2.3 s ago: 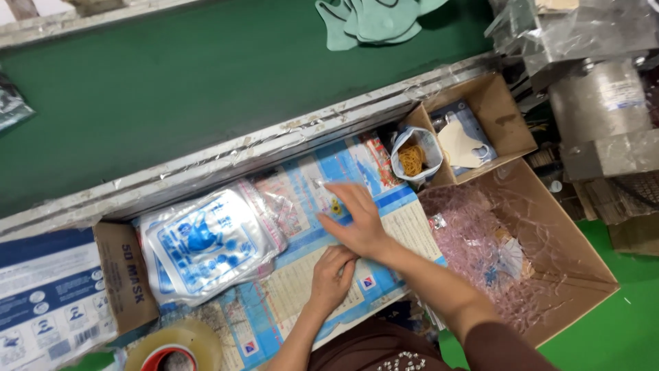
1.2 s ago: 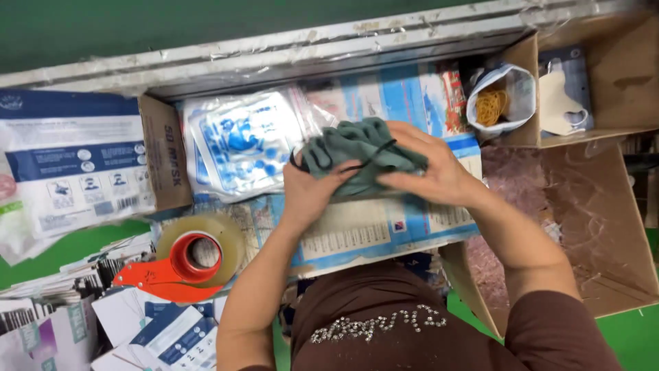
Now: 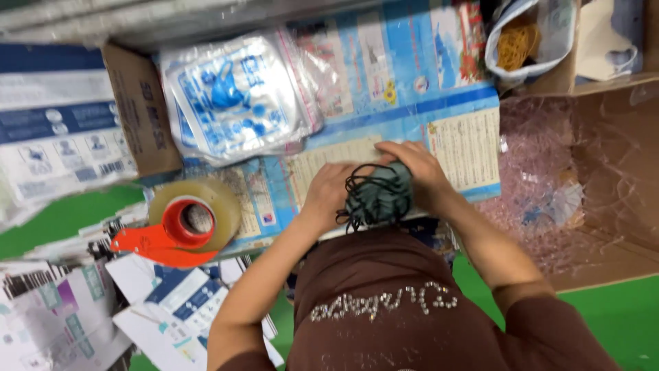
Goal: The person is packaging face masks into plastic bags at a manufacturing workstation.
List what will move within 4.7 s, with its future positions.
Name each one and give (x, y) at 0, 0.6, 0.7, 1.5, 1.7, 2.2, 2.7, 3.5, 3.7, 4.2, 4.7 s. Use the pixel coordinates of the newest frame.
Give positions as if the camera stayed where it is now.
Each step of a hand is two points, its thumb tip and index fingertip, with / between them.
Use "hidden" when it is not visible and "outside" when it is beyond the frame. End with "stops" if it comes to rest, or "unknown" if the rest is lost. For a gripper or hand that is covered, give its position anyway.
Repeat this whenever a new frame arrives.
stack of green face masks: (378, 194) (365, 207) (357, 154) (303, 121) (315, 144) (319, 198) (324, 204) (349, 214) (338, 236) (323, 238) (368, 212)
clear plastic bag: hidden hidden hidden (184, 147) (223, 187) (297, 204) (312, 205) (341, 208) (331, 229) (321, 227) (364, 204)
left hand: (365, 192)/(373, 167) (363, 189)/(369, 177) (316, 150)/(316, 134) (263, 136)/(261, 134) (299, 179)/(295, 163) (352, 210)/(354, 161) (357, 192)/(344, 174) (360, 203)/(358, 168) (366, 208)/(371, 165) (359, 201)/(347, 149) (353, 196)/(359, 162)
right hand: (381, 176)/(376, 141) (378, 189)/(362, 148) (363, 161)/(354, 124) (320, 136)/(324, 105) (333, 160)/(332, 136) (358, 201)/(352, 186) (369, 181)/(364, 169) (421, 139)/(430, 129) (412, 145)/(422, 132) (354, 163)/(347, 142) outside/(642, 157)

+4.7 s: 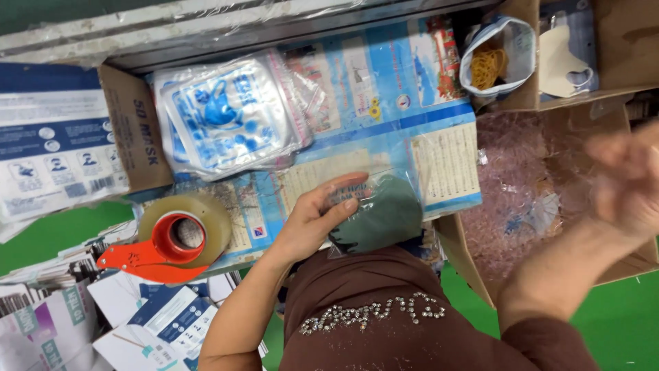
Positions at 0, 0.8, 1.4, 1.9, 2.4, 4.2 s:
stack of green face masks: (379, 214) (431, 247) (419, 207) outside outside hidden
clear plastic bag: (377, 206) (442, 243) (429, 206) outside outside hidden
left hand: (354, 203)/(360, 170) (352, 220)/(368, 212) (348, 208)/(346, 203) (341, 142)/(339, 125) (394, 174)/(399, 167) (393, 169)/(376, 134)
right hand: (647, 153)/(624, 165) (433, 214)/(430, 207) (430, 164)/(432, 146) (410, 145)/(409, 135) (411, 145)/(414, 136) outside

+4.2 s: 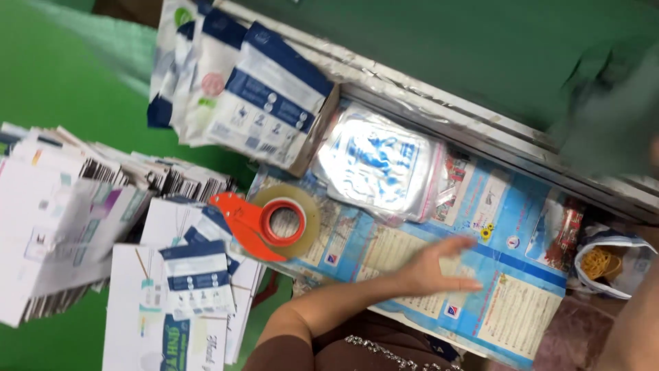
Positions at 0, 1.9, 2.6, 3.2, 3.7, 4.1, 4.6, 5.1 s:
stack of green face masks: (613, 113) (453, 292) (450, 271) (440, 295) (459, 195) (435, 192) (444, 243) (438, 269)
clear plastic bag: hidden hidden hidden hidden (367, 165) (369, 168) (388, 229) (432, 270)
left hand: (474, 278)/(471, 242) (434, 278)/(452, 262) (431, 287)/(434, 274) (415, 287)/(441, 281) (395, 180)/(393, 164) (389, 175)/(390, 172) (416, 239)/(412, 208) (430, 300)/(437, 262)
right hand: (608, 183)/(618, 168) (457, 275)/(460, 259) (432, 299)/(449, 269) (431, 280)/(446, 253) (433, 209)/(436, 194) (413, 210)/(423, 193) (416, 258)/(422, 238) (409, 290)/(411, 275)

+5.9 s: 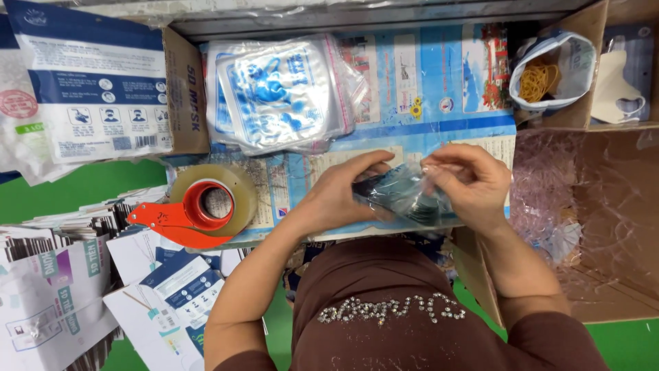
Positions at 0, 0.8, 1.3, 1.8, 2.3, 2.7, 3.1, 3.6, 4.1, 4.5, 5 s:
stack of green face masks: (404, 194) (402, 192) (392, 204) (413, 223) (411, 208) (437, 227) (444, 248) (409, 198) outside hidden hidden
clear plastic bag: (407, 191) (417, 184) (393, 191) (414, 212) (410, 197) (438, 219) (444, 248) (409, 198) outside hidden hidden
stack of green face masks: hidden hidden hidden hidden hidden hidden hidden hidden outside outside (397, 149)
left hand: (390, 217)/(388, 154) (408, 210)/(407, 150) (398, 197)/(396, 189) (403, 204)/(402, 142) (393, 187)/(408, 164) (415, 188)/(432, 173) (371, 207)/(378, 216) (359, 186)/(352, 180) (320, 134)/(318, 124) (349, 176)/(347, 164) (379, 167)/(368, 136)
right hand: (433, 167)/(437, 152) (413, 222)/(389, 190) (409, 179)/(406, 168) (413, 154)/(415, 135) outside/(658, 221) (480, 219)/(482, 184) (485, 205)/(478, 210) (456, 154)/(458, 132) outside outside (415, 182)/(427, 116)

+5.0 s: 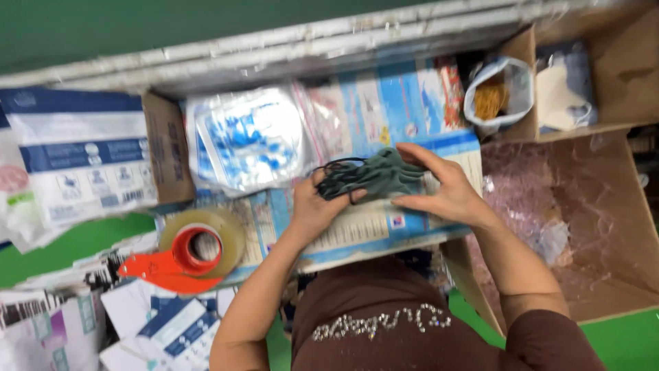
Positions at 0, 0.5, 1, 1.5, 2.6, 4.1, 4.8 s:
stack of green face masks: (373, 175) (414, 242) (376, 215) (375, 219) (334, 148) (334, 214) (359, 248)
clear plastic bag: hidden hidden hidden hidden (268, 166) (335, 209) (358, 236)
left hand: (362, 192)/(349, 165) (285, 192)/(354, 189) (366, 213)/(367, 185) (370, 224)/(379, 199) (302, 176)/(301, 166) (344, 212)/(338, 206) (359, 226)/(349, 178)
right hand: (396, 203)/(399, 143) (400, 221)/(394, 178) (381, 216)/(378, 178) (377, 214)/(374, 179) (338, 176)/(334, 159) (413, 193)/(423, 178) (355, 188)/(350, 171)

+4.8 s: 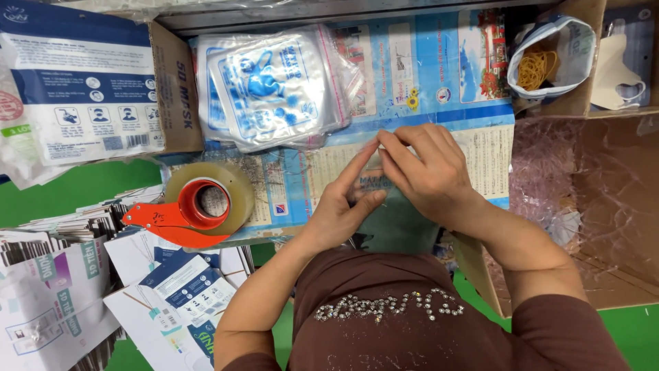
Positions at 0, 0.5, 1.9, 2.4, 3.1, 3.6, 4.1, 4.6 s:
stack of green face masks: (396, 222) (447, 176) (545, 192) outside stops
clear plastic bag: (394, 208) (450, 164) (548, 191) hidden hidden hidden hidden hidden
left hand: (383, 196)/(376, 143) (374, 182)/(382, 160) (381, 214)/(372, 208) (338, 88)/(333, 73) (422, 174)/(428, 169) (421, 174)/(427, 168) (421, 171)/(428, 167) (427, 173)/(431, 170)
right hand: (385, 154)/(383, 134) outside (456, 196)/(457, 186) (430, 150)/(430, 139) (436, 151)/(439, 141) (436, 153)/(440, 143) (432, 101)/(460, 54) outside

